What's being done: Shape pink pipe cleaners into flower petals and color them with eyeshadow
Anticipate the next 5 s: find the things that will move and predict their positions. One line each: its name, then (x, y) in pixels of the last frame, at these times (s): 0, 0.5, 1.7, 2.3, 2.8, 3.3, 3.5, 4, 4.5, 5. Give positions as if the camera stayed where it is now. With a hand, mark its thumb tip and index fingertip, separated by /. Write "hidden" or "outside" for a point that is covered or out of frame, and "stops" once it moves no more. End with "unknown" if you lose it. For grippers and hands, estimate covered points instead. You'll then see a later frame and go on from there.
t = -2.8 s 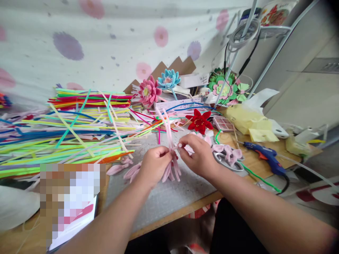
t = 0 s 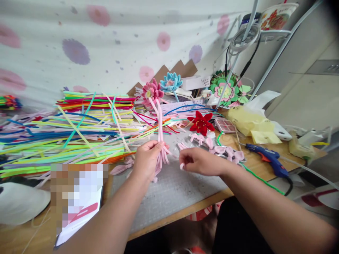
pink pipe cleaner bundle (petal): (161, 145) (176, 149) (175, 155) (171, 146) (172, 152) (165, 151) (164, 149) (167, 152) (165, 148) (164, 148)
left hand: (166, 142)/(166, 144) (178, 150)/(178, 156) (179, 152)/(174, 158) (174, 146)/(173, 149) (177, 149)/(177, 149) (167, 144)/(167, 149) (167, 144)/(166, 149) (169, 145)/(169, 150) (168, 142)/(172, 143) (168, 141)/(170, 145)
right hand: (180, 168)/(182, 168) (184, 142)/(190, 142) (183, 154)/(172, 146) (175, 148)/(172, 149) (176, 154)/(174, 159) (176, 160)/(180, 171) (177, 157)/(175, 164) (169, 154)/(171, 169) (166, 150)/(168, 163) (166, 156)/(166, 168)

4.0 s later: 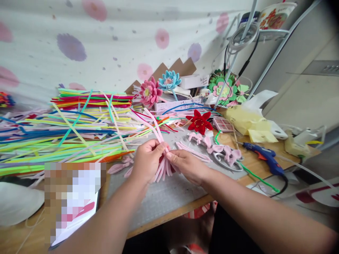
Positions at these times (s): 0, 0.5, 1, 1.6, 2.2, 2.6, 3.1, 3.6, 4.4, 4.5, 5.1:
pink pipe cleaner bundle (petal): (165, 150) (163, 147) (162, 147) (174, 148) (179, 152) (182, 155) (181, 152) (178, 152) (182, 162) (185, 167) (199, 178)
left hand: (168, 144)/(167, 148) (166, 141)/(170, 142) (166, 140)/(168, 144) (177, 149)/(178, 156) (183, 155)/(182, 163) (185, 160)/(185, 168) (183, 152)/(183, 165) (180, 153)/(181, 163) (186, 162)/(184, 174) (188, 168)/(186, 180) (189, 182)/(195, 195)
right hand: (167, 152)/(170, 168) (165, 149)/(166, 162) (165, 154)/(164, 167) (176, 144)/(177, 153) (176, 150)/(180, 152) (184, 153)/(185, 155) (182, 149)/(184, 153) (181, 152)/(181, 153) (192, 166)/(181, 164) (194, 171)/(184, 170) (190, 183)/(198, 187)

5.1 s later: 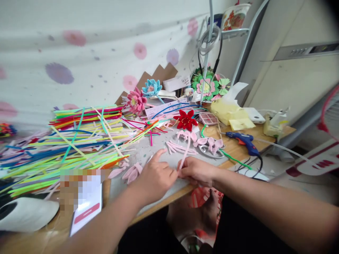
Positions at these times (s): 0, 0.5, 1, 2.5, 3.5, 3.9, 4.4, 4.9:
pink pipe cleaner bundle (petal): (179, 170) (185, 222) (196, 200) (175, 174) (150, 151) (159, 153) (162, 159) (166, 150)
left hand: (170, 174)/(176, 184) (190, 220)/(184, 229) (191, 214)/(186, 217) (177, 175)/(174, 188) (150, 143)/(152, 147) (166, 152)/(167, 158) (173, 161)/(172, 167) (163, 153)/(160, 147)
right hand: (172, 175)/(179, 178) (202, 231)/(186, 229) (191, 201)/(198, 210) (179, 174)/(177, 176) (163, 166)/(161, 170) (162, 147)/(162, 151) (167, 156)/(169, 161) (171, 154)/(175, 159)

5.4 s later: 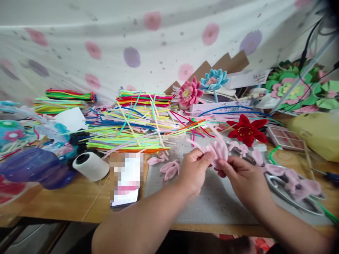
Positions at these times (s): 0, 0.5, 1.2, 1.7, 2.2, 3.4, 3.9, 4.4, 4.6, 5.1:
pink pipe cleaner bundle (petal): (217, 152) (218, 159) (228, 170) (228, 175) (227, 178) (229, 186) (230, 188) (230, 166) (228, 167) (218, 169)
left hand: (216, 153)/(218, 157) (221, 153)/(219, 155) (234, 166)/(228, 168) (236, 173)/(231, 173) (236, 175)/(229, 178) (238, 181)/(238, 188) (240, 185)/(240, 193) (232, 163)/(235, 168) (231, 161)/(236, 165) (224, 160)/(224, 167)
right hand: (219, 161)/(219, 170) (220, 162)/(223, 166) (230, 164)/(235, 166) (229, 164)/(232, 168) (226, 168)/(229, 170) (234, 176)/(222, 166) (228, 175)/(228, 174) (238, 155)/(238, 156) (234, 157)/(236, 158) (224, 162)/(226, 162)

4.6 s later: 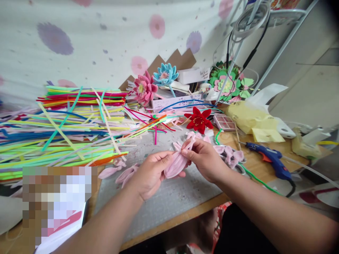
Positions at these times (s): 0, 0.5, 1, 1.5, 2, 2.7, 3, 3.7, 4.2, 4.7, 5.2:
pink pipe cleaner bundle (petal): (176, 162) (169, 166) (175, 169) (169, 175) (167, 188) (170, 155) (169, 149) (164, 146) (150, 144) (154, 143) (172, 152)
left hand: (178, 156)/(184, 158) (175, 155)/(175, 162) (184, 165)/(181, 171) (183, 165)/(179, 170) (187, 182)/(177, 187) (167, 147)/(168, 156) (173, 153)/(174, 151) (172, 150)/(172, 149) (163, 147)/(162, 146) (164, 148)/(165, 145) (179, 161)/(180, 168)
right hand: (181, 151)/(183, 150) (171, 159)/(176, 157) (178, 166)/(179, 163) (185, 171)/(173, 165) (182, 181)/(188, 184) (184, 160)/(186, 162) (184, 156)/(184, 157) (178, 156)/(177, 157) (165, 153)/(165, 156) (167, 150)/(167, 154) (173, 149)/(179, 157)

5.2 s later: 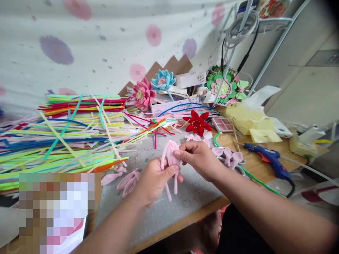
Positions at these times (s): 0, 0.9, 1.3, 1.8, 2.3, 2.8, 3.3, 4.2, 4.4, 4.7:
pink pipe cleaner bundle (petal): (172, 157) (178, 157) (180, 161) (182, 157) (181, 154) (184, 151) (184, 149) (185, 163) (186, 160) (183, 153)
left hand: (179, 166)/(180, 172) (182, 167)/(181, 175) (182, 169)/(179, 179) (181, 166)/(182, 175) (181, 163)/(183, 175) (182, 167)/(181, 174) (179, 163)/(179, 176) (181, 169)/(177, 181) (180, 166)/(178, 179) (175, 161)/(176, 173)
right hand: (173, 154)/(179, 161) (173, 160)/(171, 157) (174, 159)/(177, 158) (174, 154)/(177, 154) (169, 157)/(170, 166) (171, 152)/(174, 157) (172, 148)/(175, 155) (180, 159)/(184, 165) (185, 148)/(184, 155) (186, 143)/(183, 147)

